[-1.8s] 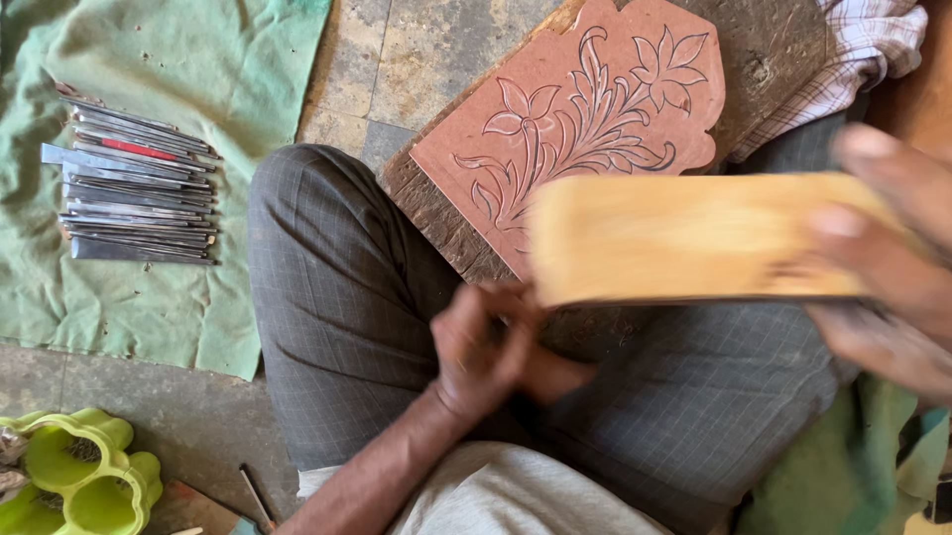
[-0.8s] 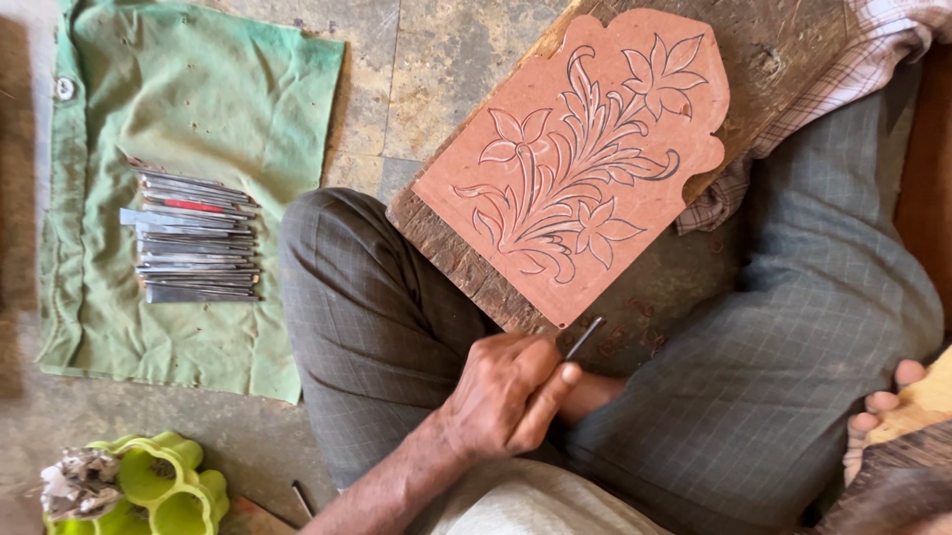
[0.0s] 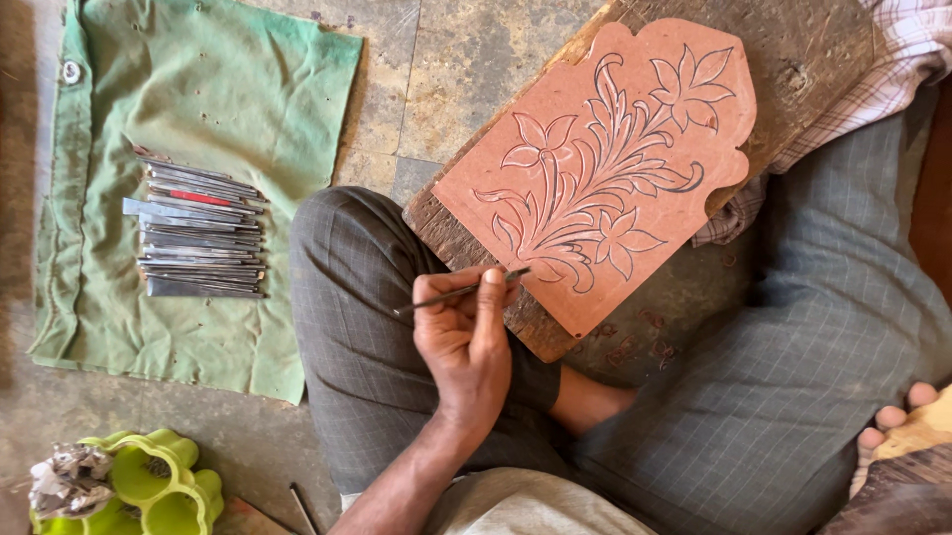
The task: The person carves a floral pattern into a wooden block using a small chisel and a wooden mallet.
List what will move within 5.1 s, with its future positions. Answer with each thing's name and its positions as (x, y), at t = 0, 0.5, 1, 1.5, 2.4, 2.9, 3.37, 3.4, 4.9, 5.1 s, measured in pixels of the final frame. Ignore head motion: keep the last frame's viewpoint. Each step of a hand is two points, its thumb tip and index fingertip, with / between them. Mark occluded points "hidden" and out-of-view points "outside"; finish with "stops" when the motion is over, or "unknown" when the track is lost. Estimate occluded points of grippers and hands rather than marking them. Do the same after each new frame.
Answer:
two-tone wooden mallet: (910, 464) (920, 455) (742, 283) (506, 179) (513, 185) (497, 201) (519, 190) (500, 183) (542, 156) (586, 151)
small dark metal chisel: (461, 291) (474, 285) (478, 285) hidden hidden hidden hidden hidden (516, 260) (518, 261)
left hand: (493, 277)/(479, 280) (506, 267)/(495, 273) (509, 268)/(499, 272) (508, 279)/(512, 280) (513, 283)/(515, 278) (512, 275)/(513, 274) (516, 273)/(518, 291) (516, 271)/(518, 286) (538, 260)/(525, 258) (540, 260)/(532, 263)
right hand: outside/(942, 402) outside/(918, 388) (726, 337)/(779, 236) (486, 230)/(405, 187) (495, 212)/(424, 178) (505, 208)/(434, 170) (533, 207)/(443, 158) (542, 206)/(444, 153) (582, 195)/(504, 102) (624, 175)/(518, 106)

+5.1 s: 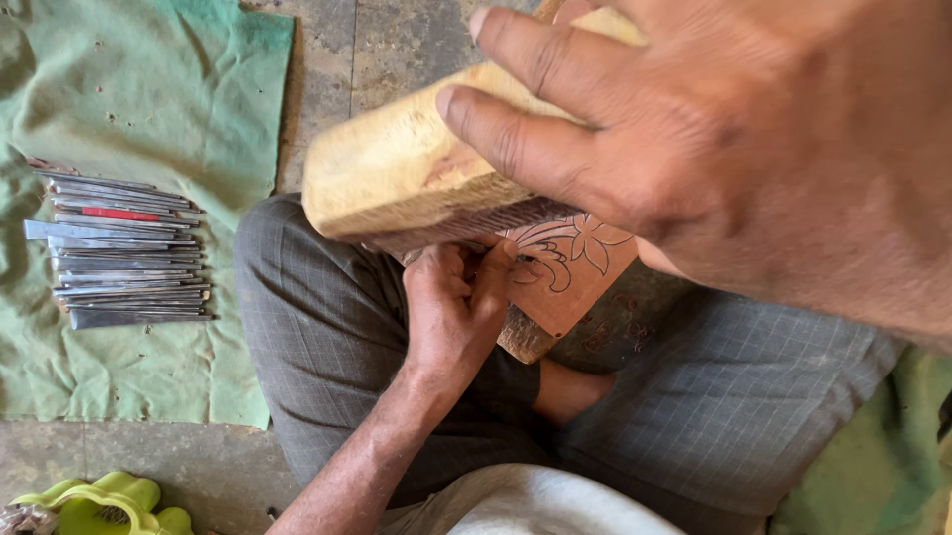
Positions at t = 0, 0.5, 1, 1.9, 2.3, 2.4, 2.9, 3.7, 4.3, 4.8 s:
two-tone wooden mallet: (543, 126) (561, 104) (551, 96) (599, 90) (662, 63) (644, 93) (685, 56) (721, 61) (784, 80) (794, 133)
small dark metal chisel: (483, 248) (476, 234) (488, 233) (498, 224) (503, 218) (505, 218) (513, 208) (534, 195) (555, 194) (571, 208)
left hand: (506, 245)/(499, 249) (511, 236)/(503, 240) (514, 236)/(505, 237) (527, 238)/(517, 238) (531, 233)/(524, 233) (531, 235)/(526, 237) (533, 233)/(522, 230) (536, 226)/(531, 220) (557, 232)/(543, 211) (568, 244)/(563, 222)
right hand: (586, 149)/(462, 80) (615, 165)/(504, 30) (613, 160)/(523, 40) (648, 166)/(584, 23) (651, 164)/(608, 28) (648, 160)/(613, 24) (686, 130)/outside (721, 149)/outside (747, 168)/(758, 21) (762, 202)/(809, 50)

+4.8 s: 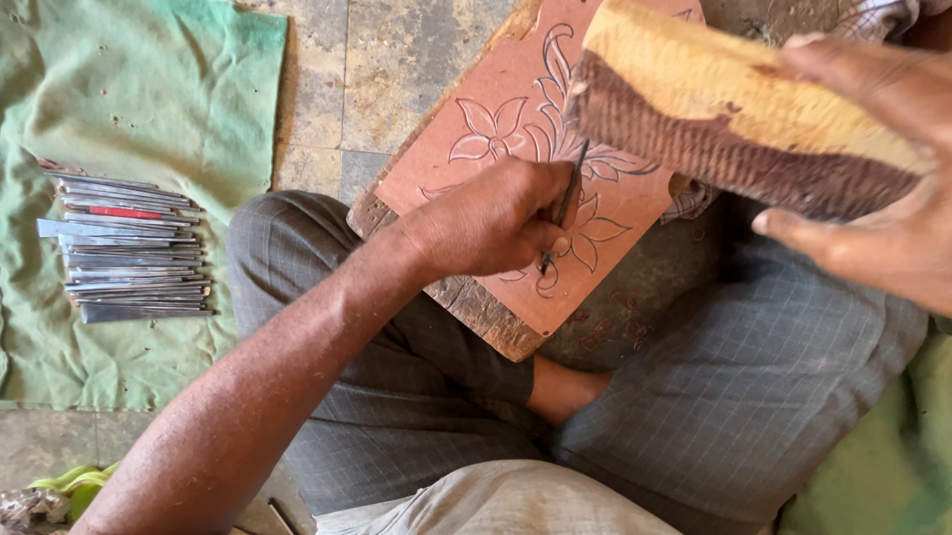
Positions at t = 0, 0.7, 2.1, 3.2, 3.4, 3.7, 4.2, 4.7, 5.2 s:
two-tone wooden mallet: (796, 126) (847, 169) (847, 328) (858, 428) (867, 423) (873, 422) (876, 423) (888, 408) (861, 309)
small dark metal chisel: (565, 205) (596, 211) (582, 246) (545, 351) (550, 347) (500, 319) (413, 271) (426, 266) (434, 263)
left hand: (562, 242)/(557, 219) (575, 250)/(578, 226) (553, 261)/(562, 250) (508, 376)/(520, 359) (511, 371)/(519, 358) (526, 360)/(519, 349) (441, 254)/(429, 258) (454, 246)/(440, 250) (460, 244)/(450, 251)
right hand: (764, 200)/(811, 36) (763, 256)/(845, 125) (776, 376)/(842, 297) (927, 402)/(877, 359) (944, 405)/(886, 363) (951, 412)/(893, 364) (937, 391)/(892, 352) (944, 383)/(883, 343) (789, 353)/(859, 258)

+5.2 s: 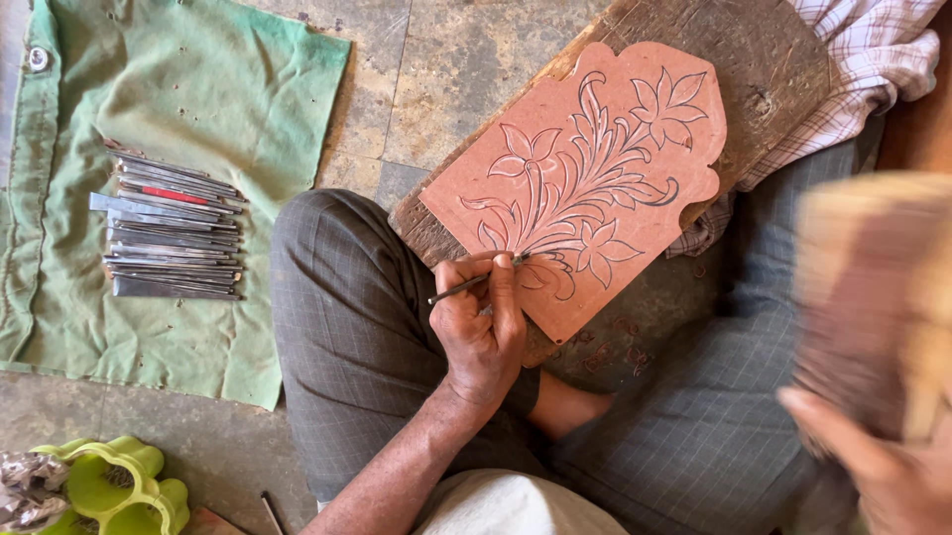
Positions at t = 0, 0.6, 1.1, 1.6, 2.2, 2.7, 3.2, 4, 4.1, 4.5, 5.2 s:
two-tone wooden mallet: (878, 357) (520, 211) (528, 203) (502, 200) (499, 200) (498, 186) (554, 179) (542, 169) (579, 163) (562, 144) (604, 99)
small dark metal chisel: (479, 278) hidden hidden hidden hidden hidden hidden hidden hidden hidden (517, 226)
left hand: (506, 263)/(495, 268) (509, 293)/(515, 278) (518, 299)/(517, 284) (517, 289)/(511, 270) (511, 284)/(517, 274) (513, 281)/(507, 263) (516, 272)/(515, 265) (528, 257)/(519, 275) (529, 256)/(522, 267) (540, 249)/(516, 261) (543, 236)/(533, 240)
right hand: (810, 392)/(875, 311) (491, 248)/(411, 210) (495, 254)/(427, 218) (501, 225)/(424, 188) (502, 220)/(441, 173) (515, 212)/(450, 169) (541, 206)/(473, 170) (608, 205)/(516, 132) (601, 199)/(517, 137) (647, 186)/(539, 101) (663, 161)/(584, 56)

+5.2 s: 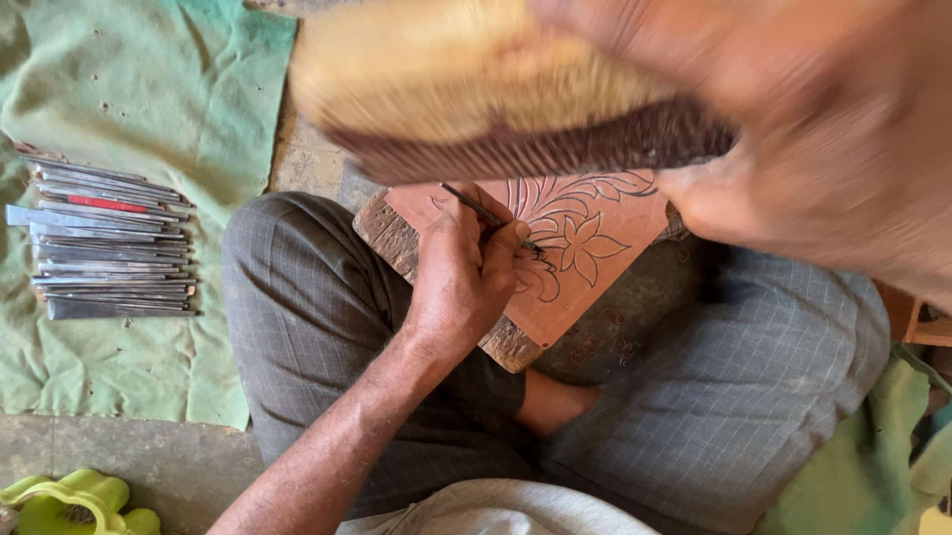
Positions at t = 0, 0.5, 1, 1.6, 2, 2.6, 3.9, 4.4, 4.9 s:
two-tone wooden mallet: (580, 82) (667, 35) (761, 70) (828, 139) (815, 214) (817, 298) (847, 439) (850, 437) (858, 432)
small dark metal chisel: (491, 217) (506, 196) (543, 190) (592, 194) (611, 212) (611, 250) (321, 246) (419, 267) (473, 258)
left hand: (518, 226)/(507, 230) (529, 214)/(514, 215) (549, 217)/(538, 204) (572, 215)/(574, 204) (587, 223)/(590, 223) (592, 255)/(595, 251) (308, 193)/(287, 186) (453, 270)/(434, 264) (505, 251)/(487, 251)
right hand: (642, 145)/(558, 36) (716, 111)/outside (758, 140)/outside (761, 230)/(851, 81) (748, 292)/(828, 171) (718, 342)/(827, 267) (872, 413)/(818, 389) (902, 410)/(828, 391) (905, 415)/(829, 392)

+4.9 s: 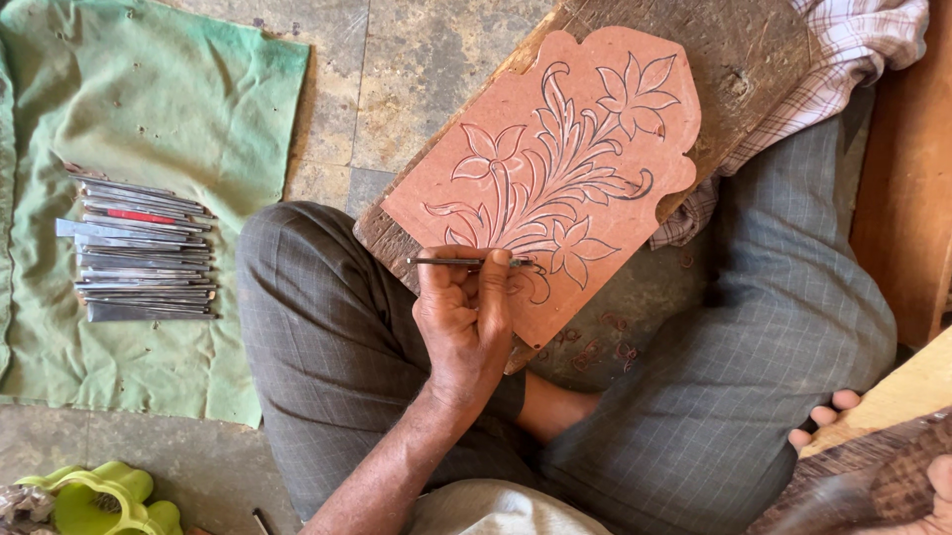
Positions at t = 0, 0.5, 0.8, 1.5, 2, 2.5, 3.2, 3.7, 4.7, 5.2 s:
two-tone wooden mallet: (885, 446) (714, 304) (585, 197) (524, 203) (509, 206) (510, 194) (485, 175) (511, 169) (569, 119) (611, 123)
small dark metal chisel: (470, 263) (475, 266) (472, 272) hidden hidden hidden hidden hidden (501, 234) (509, 234)
left hand: (501, 257)/(483, 256) (506, 261)/(487, 260) (507, 268)/(488, 256) (501, 276)/(484, 251) (505, 273)/(498, 270) (510, 274)/(505, 284) (507, 261)/(499, 270) (514, 255)/(504, 246) (526, 246)/(507, 248) (529, 248)/(515, 240)
right hand: (936, 429)/(854, 403) (680, 366)/(746, 288) (615, 246)/(588, 157) (584, 223)/(477, 165) (563, 212)/(456, 174) (526, 201)/(443, 172) (544, 200)/(451, 137) (562, 194)/(459, 130) (591, 207)/(533, 63) (635, 183)/(583, 52)

